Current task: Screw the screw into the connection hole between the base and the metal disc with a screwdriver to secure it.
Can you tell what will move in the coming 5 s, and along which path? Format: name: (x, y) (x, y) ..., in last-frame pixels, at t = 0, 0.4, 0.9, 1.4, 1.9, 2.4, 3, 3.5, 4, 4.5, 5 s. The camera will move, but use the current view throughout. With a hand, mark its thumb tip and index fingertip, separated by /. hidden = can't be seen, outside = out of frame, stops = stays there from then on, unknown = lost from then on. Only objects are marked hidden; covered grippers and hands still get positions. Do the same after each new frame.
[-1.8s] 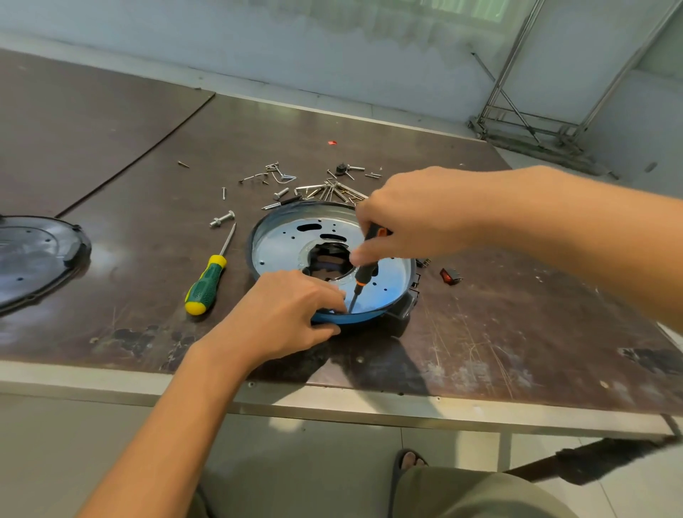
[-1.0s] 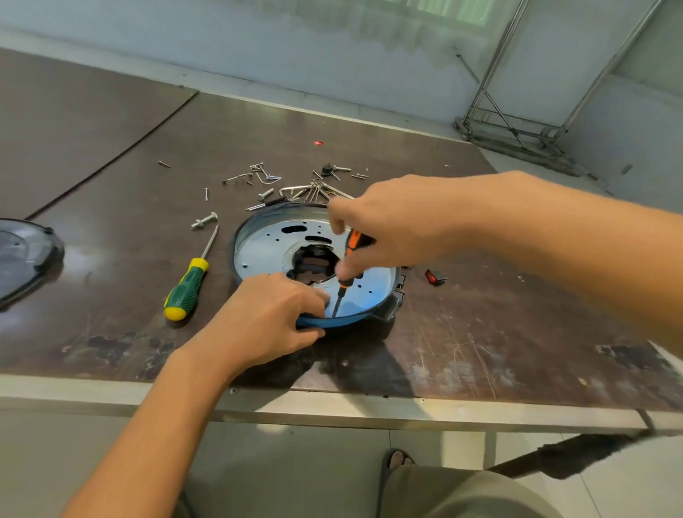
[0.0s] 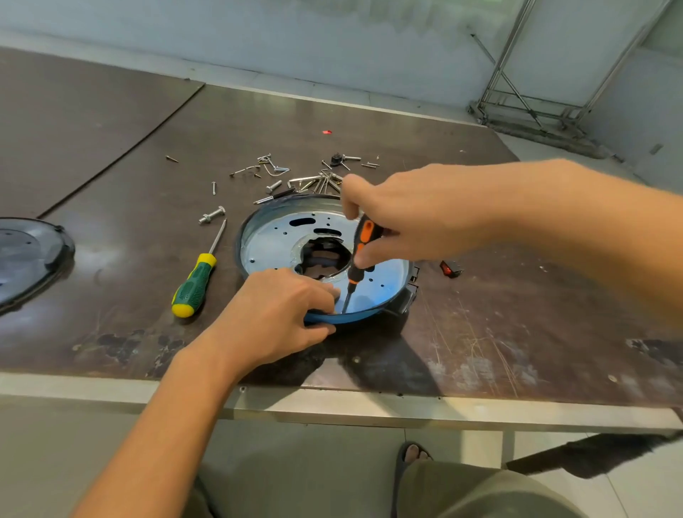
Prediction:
black and orange screwdriver: (357, 267) (357, 265) (355, 271) (364, 274) (354, 264) (362, 268) (357, 268) (376, 245) (443, 250) (406, 256) (392, 258)
round black base with blue metal disc: (326, 260) (324, 260) (324, 261) (325, 261) (324, 259) (324, 260) (325, 259) (326, 259) (307, 255) (300, 254) (288, 253)
left hand: (333, 327)/(328, 319) (333, 325)/(327, 318) (333, 325)/(326, 316) (332, 326)/(327, 318) (335, 325)/(334, 308) (332, 326)/(326, 314) (333, 325)/(342, 305) (342, 334)/(350, 309) (298, 317)/(301, 305) (365, 291)/(360, 279) (357, 301)/(352, 280)
right hand: (346, 255)/(361, 223) (335, 250)/(367, 223) (331, 257)/(387, 237) (342, 250)/(409, 240) (338, 264)/(358, 241) (352, 273)/(375, 259) (352, 281)/(347, 247) (354, 254)/(398, 253) (430, 247)/(416, 225) (385, 270)/(388, 237) (375, 274)/(375, 242)

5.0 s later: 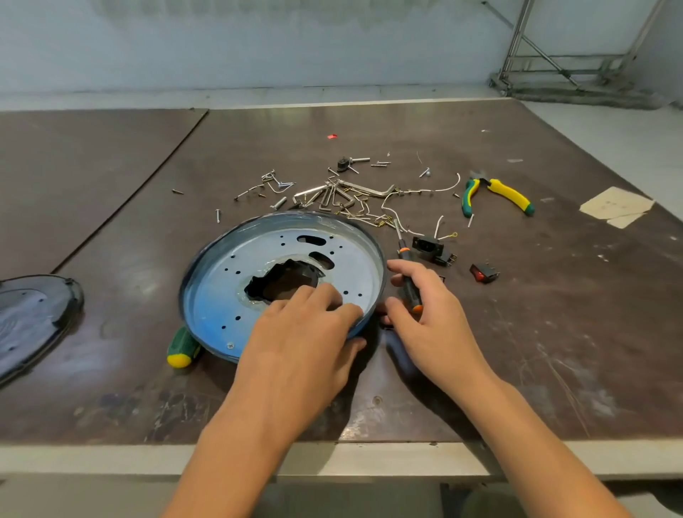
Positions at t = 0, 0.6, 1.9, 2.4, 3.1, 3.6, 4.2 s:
black and orange screwdriver: (408, 273) (423, 236) (440, 235) (479, 220) (469, 226) (438, 252) (434, 262)
round black base with blue metal disc: (283, 286) (318, 225) (271, 217) (284, 237) (312, 251) (292, 241) (278, 240)
left hand: (368, 333)/(361, 306) (311, 259)/(313, 246) (242, 240)/(252, 233) (211, 270)/(241, 242) (275, 333)/(301, 300) (358, 270)/(337, 209) (259, 216)/(289, 211)
right hand: (389, 295)/(385, 258) (392, 283)/(407, 246) (427, 261)/(424, 234) (431, 236)/(433, 232) (421, 245)/(431, 231) (352, 293)/(384, 256) (350, 308)/(381, 285)

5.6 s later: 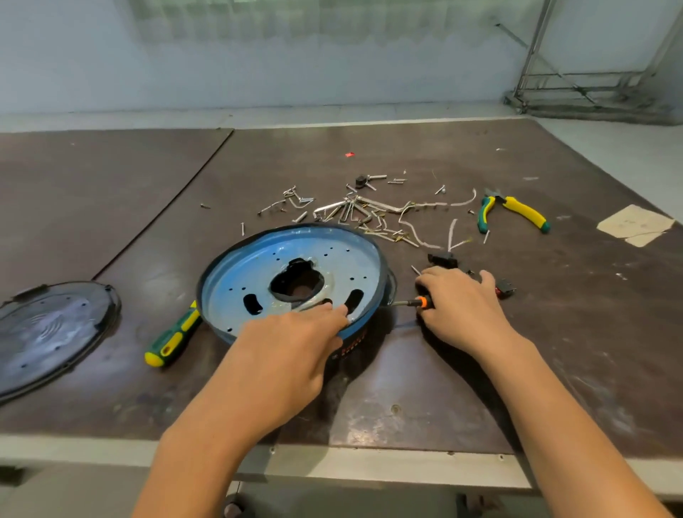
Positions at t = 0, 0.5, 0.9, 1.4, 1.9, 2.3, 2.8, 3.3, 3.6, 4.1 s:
black and orange screwdriver: (423, 302) (452, 290) (455, 268) (386, 300) (374, 301) (372, 324) (415, 282) (422, 293) (415, 298) (410, 293)
round black base with blue metal disc: (296, 286) (290, 291) (293, 294) (289, 295) (288, 298) (289, 298) (291, 295) (294, 292) stops
small silver screw: (415, 270) (411, 273) (407, 276) (343, 329) (335, 329) hidden hidden hidden hidden hidden
left hand: (338, 336)/(346, 321) (320, 340)/(344, 319) (327, 369)/(350, 341) (330, 362)/(345, 345) (331, 359)/(346, 343) (331, 360)/(337, 333) (346, 364)/(358, 323) (346, 349)/(357, 327) (342, 337)/(349, 319) (336, 345)/(346, 317)
right hand: (419, 301)/(414, 293) (444, 299)/(425, 292) (417, 266)/(409, 263) (343, 324)/(344, 318) (337, 321)/(348, 314) (326, 330)/(348, 343) (377, 274)/(370, 289) (388, 279)/(384, 274) (389, 298)/(383, 278) (385, 297)/(381, 275)

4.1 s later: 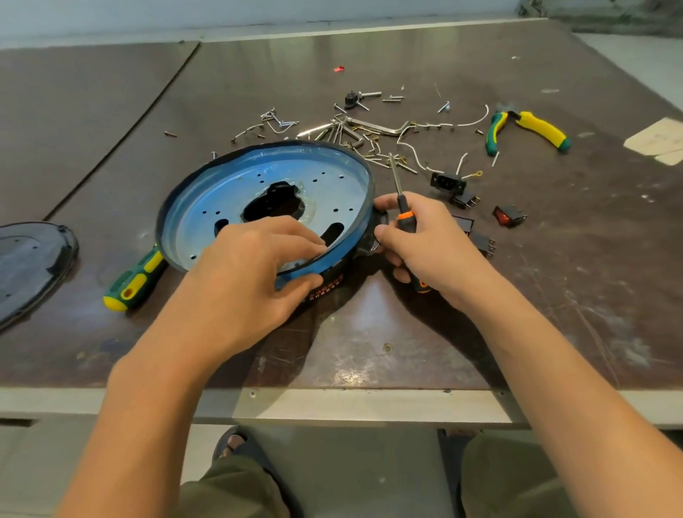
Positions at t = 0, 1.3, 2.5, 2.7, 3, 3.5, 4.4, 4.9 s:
black and orange screwdriver: (407, 222) (438, 218) (452, 156) (422, 164) (411, 175) (401, 177) (388, 189) (380, 191)
round black base with blue metal disc: (268, 217) (299, 238) (293, 232) (293, 233) (292, 233) (293, 233) (294, 236) (288, 236)
left hand: (320, 280)/(330, 248) (368, 322)/(369, 236) (370, 307)/(372, 268) (369, 307)/(373, 273) (369, 306)/(372, 276) (368, 305)/(371, 276) (375, 306)/(378, 257) (390, 221)/(370, 181)
right hand: (377, 227)/(373, 202) (409, 234)/(402, 211) (450, 138)/(470, 91) (408, 167)/(421, 101) (400, 177)/(407, 104) (386, 185)/(386, 108) (364, 158)/(390, 119) (377, 134)/(382, 131)

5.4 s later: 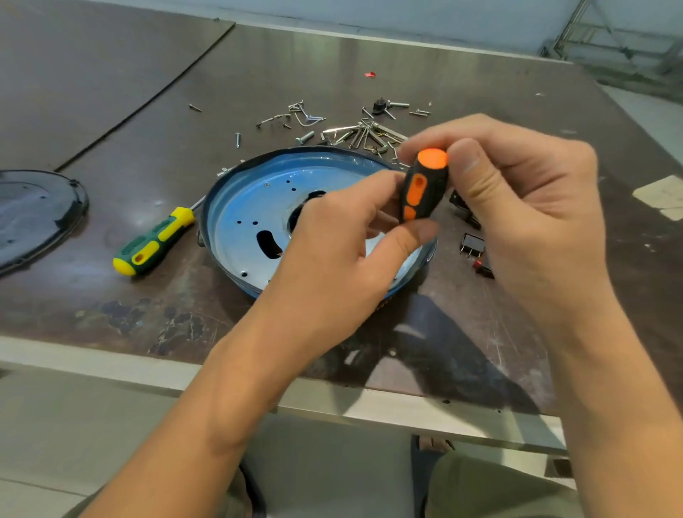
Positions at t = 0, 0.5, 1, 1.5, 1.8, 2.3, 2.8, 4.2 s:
black and orange screwdriver: (419, 199) (426, 199) (436, 208) (428, 205) (426, 200) (428, 197) stops
left hand: (433, 223)/(435, 215) (432, 230)/(421, 203) (433, 239)/(440, 206) (423, 249)/(421, 229) (414, 239)/(426, 223) (416, 242)/(425, 231) (422, 231)/(432, 223) (440, 222)/(435, 226)
right hand: (446, 149)/(410, 128) (396, 178)/(442, 148) (405, 165)/(438, 167) (404, 159)/(454, 160) (441, 164)/(431, 127) (457, 150)/(438, 119) (421, 172)/(448, 149) (409, 177)/(423, 130)

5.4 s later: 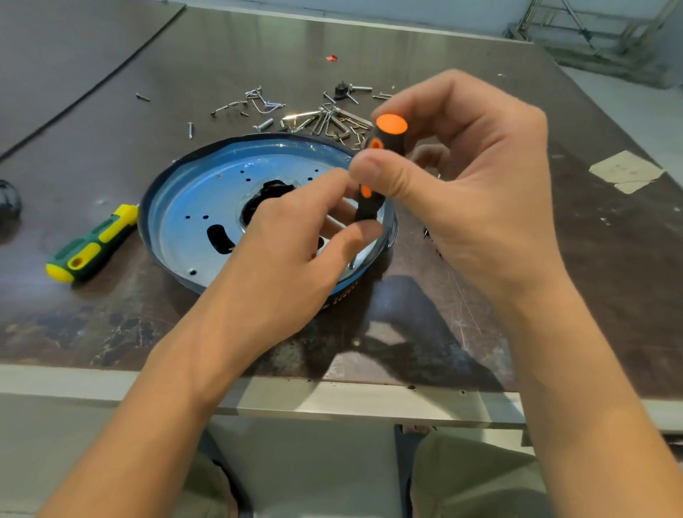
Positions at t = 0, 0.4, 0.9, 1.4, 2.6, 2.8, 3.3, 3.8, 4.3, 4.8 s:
left hand: (378, 219)/(385, 206) (380, 219)/(385, 209) (383, 225)/(388, 212) (376, 223)/(387, 211) (369, 216)/(384, 212) (368, 214)/(381, 217) (380, 220)/(388, 203) (374, 216)/(379, 214) (378, 206)/(384, 200) (380, 207)/(387, 179)
right hand: (351, 154)/(375, 131) (352, 149)/(383, 128) (345, 143)/(392, 134) (348, 144)/(385, 130) (366, 132)/(361, 131) (357, 146)/(378, 134) (333, 150)/(374, 129) (338, 150)/(381, 131) (343, 154)/(357, 130) (348, 151)/(374, 133)

